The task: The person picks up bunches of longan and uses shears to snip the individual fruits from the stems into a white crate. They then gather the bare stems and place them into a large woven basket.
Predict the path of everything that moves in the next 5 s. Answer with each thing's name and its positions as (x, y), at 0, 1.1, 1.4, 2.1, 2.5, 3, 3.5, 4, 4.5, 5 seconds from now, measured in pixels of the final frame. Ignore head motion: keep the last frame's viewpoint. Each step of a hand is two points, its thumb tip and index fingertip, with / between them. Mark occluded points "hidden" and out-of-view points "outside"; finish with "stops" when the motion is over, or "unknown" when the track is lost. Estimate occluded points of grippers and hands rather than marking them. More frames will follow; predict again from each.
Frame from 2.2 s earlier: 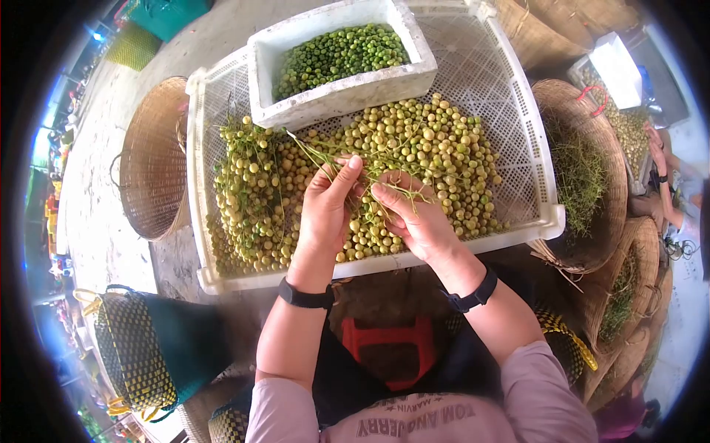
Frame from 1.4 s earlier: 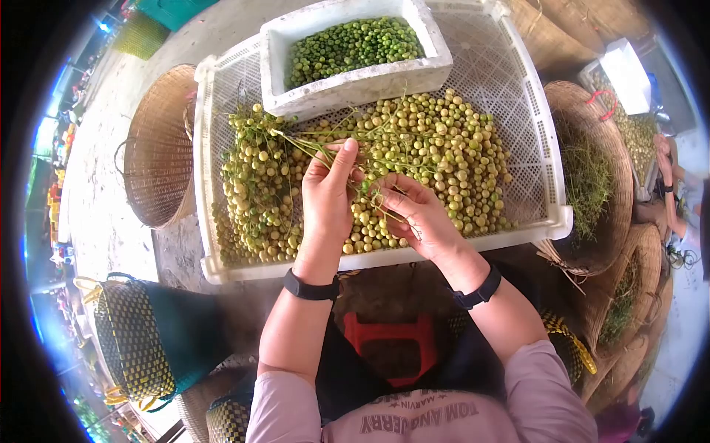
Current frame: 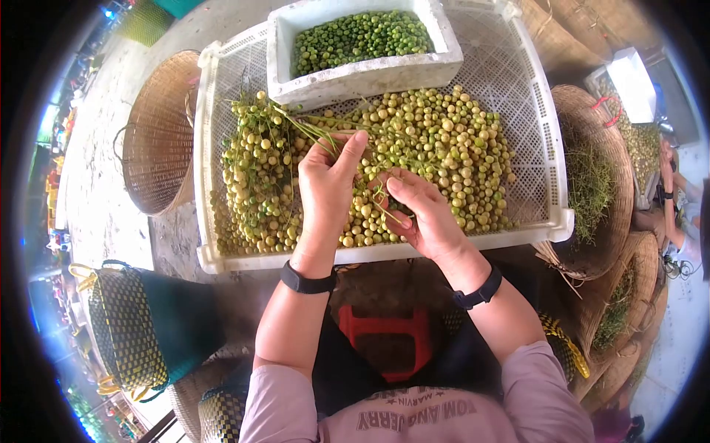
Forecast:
nearly bare green longan stem: (344, 150) (344, 149) (333, 149) (373, 155) (391, 166) (365, 151) (341, 142) (371, 154) (277, 149) (301, 141)
handful of small green longans: hidden hidden hidden hidden hidden (403, 205) (406, 201) (405, 174) (405, 146) hidden
left hand: (360, 135)/(361, 139) (352, 133)/(353, 137) (327, 125)/(331, 129) (348, 134)/(382, 134) (373, 142)/(402, 142) (339, 130)/(369, 134) (318, 131)/(345, 129) (351, 135)/(375, 138) (229, 154)/(243, 154) (227, 157)/(272, 151)
right hand: (393, 181)/(380, 184) (394, 186)/(379, 189) (399, 179)/(387, 198) (390, 176)/(381, 175) (388, 178)/(383, 179) (392, 179)/(389, 191) (404, 181)/(398, 186) (378, 187)/(374, 182) (408, 122)/(395, 134) (339, 9)/(337, 15)

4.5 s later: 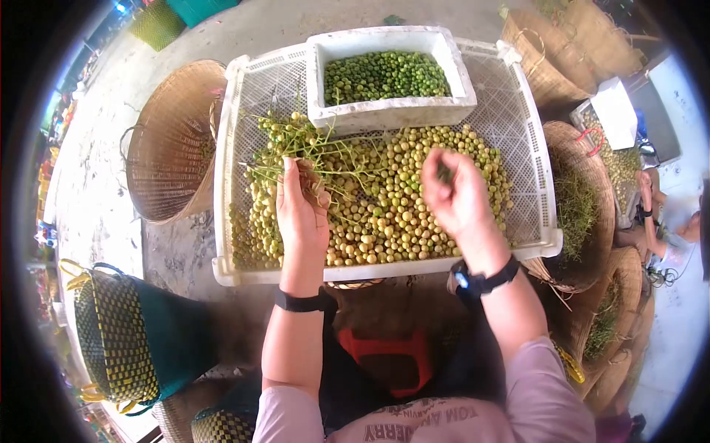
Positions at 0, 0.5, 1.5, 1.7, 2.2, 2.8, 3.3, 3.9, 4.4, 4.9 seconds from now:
nearly bare green longan stem: (316, 168) (331, 164) (575, 209) hidden hidden hidden hidden hidden hidden hidden
bunch of yellow longans on a branch: (273, 161) (273, 161) (273, 161) (273, 161) (292, 165) (284, 178) (251, 196) (238, 191) (264, 227) (347, 288)
left hand: (287, 164)/(300, 166) (284, 167)/(326, 167) (261, 179)/(252, 175) (268, 164)/(257, 163) (266, 141)/(258, 158) (252, 154)/(253, 163) (162, 137)/(183, 149) (118, 142)/(140, 130) (142, 174)/(170, 167) (283, 227)/(332, 204)
right hand: (446, 155)/(438, 164) (395, 52)/(386, 55) (595, 196)/(613, 181) (560, 189)/(568, 169) (438, 234)/(440, 218) (378, 243)/(382, 230) (310, 207)/(309, 176) (323, 181)/(322, 202) (392, 243)/(394, 231) (380, 292)/(391, 227)

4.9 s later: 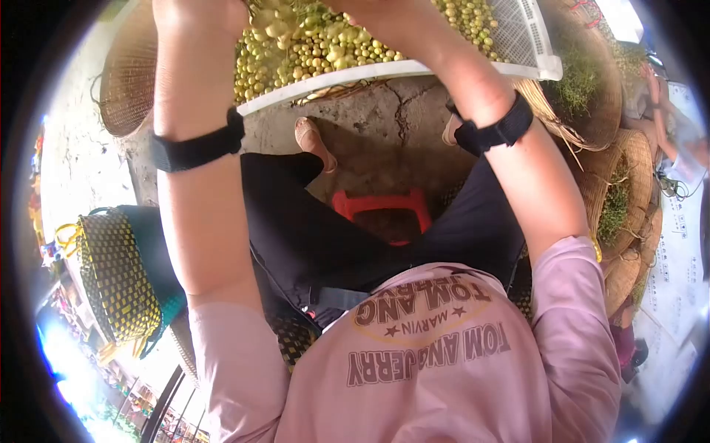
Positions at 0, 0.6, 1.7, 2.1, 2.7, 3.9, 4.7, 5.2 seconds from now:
bunch of yellow longans on a branch: (283, 22) outside outside outside outside outside outside outside
right hand: outside (362, 18)/outside (365, 36)/(371, 19) outside unknown

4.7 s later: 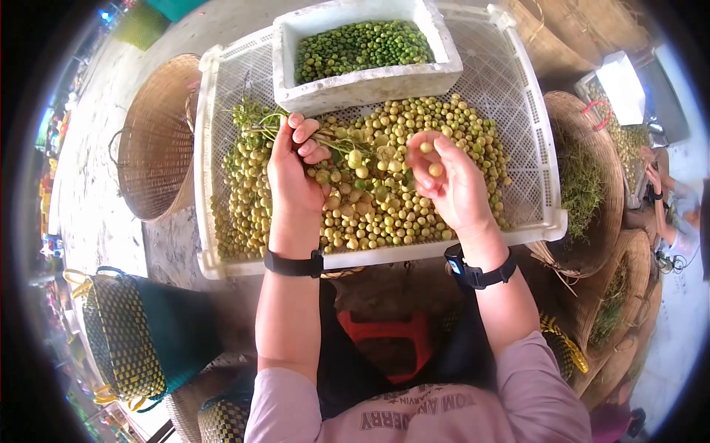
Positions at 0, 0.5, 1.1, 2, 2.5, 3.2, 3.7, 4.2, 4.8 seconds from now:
bunch of yellow longans on a branch: (349, 172) (344, 170) (352, 174) (353, 175) (343, 174) (350, 193) (371, 198) (363, 169) (344, 169)
left hand: (287, 117)/(292, 125) (279, 122)/(284, 128) (293, 119)/(296, 125) (294, 112)/(290, 132) (280, 113)/(275, 132) (290, 117)/(279, 139) (316, 117)/(310, 138) (298, 111)/(302, 128) (271, 113)/(268, 127)
right hand: (436, 139)/(415, 148) (423, 147)/(414, 153) (395, 171)/(393, 155) (387, 174)/(389, 166) (390, 168)/(386, 169) (431, 144)/(409, 159) (414, 141)/(403, 153) (452, 129)/(438, 141) (431, 138)/(425, 160)

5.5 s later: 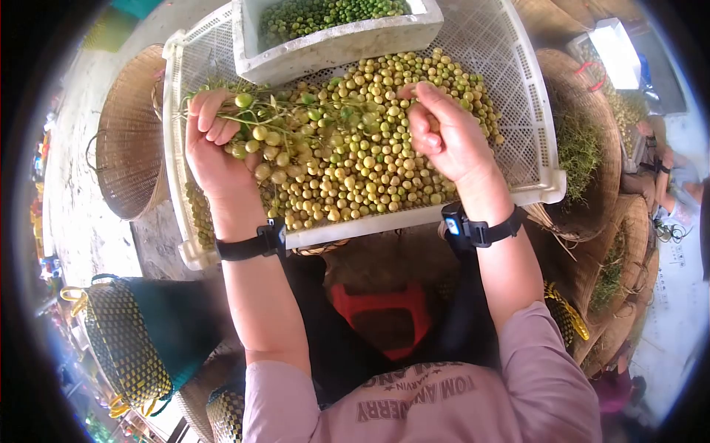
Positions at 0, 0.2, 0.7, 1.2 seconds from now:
bunch of yellow longans on a branch: (283, 135) (265, 139) (256, 144) (321, 162)
left hand: (195, 99)/(191, 114) (186, 109)/(178, 124) (175, 116)/(168, 130) (354, 115)/(358, 123)
right hand: (424, 88)/(406, 99) (417, 103)/(418, 101) (385, 145)/(386, 140) (368, 129)/(373, 111)

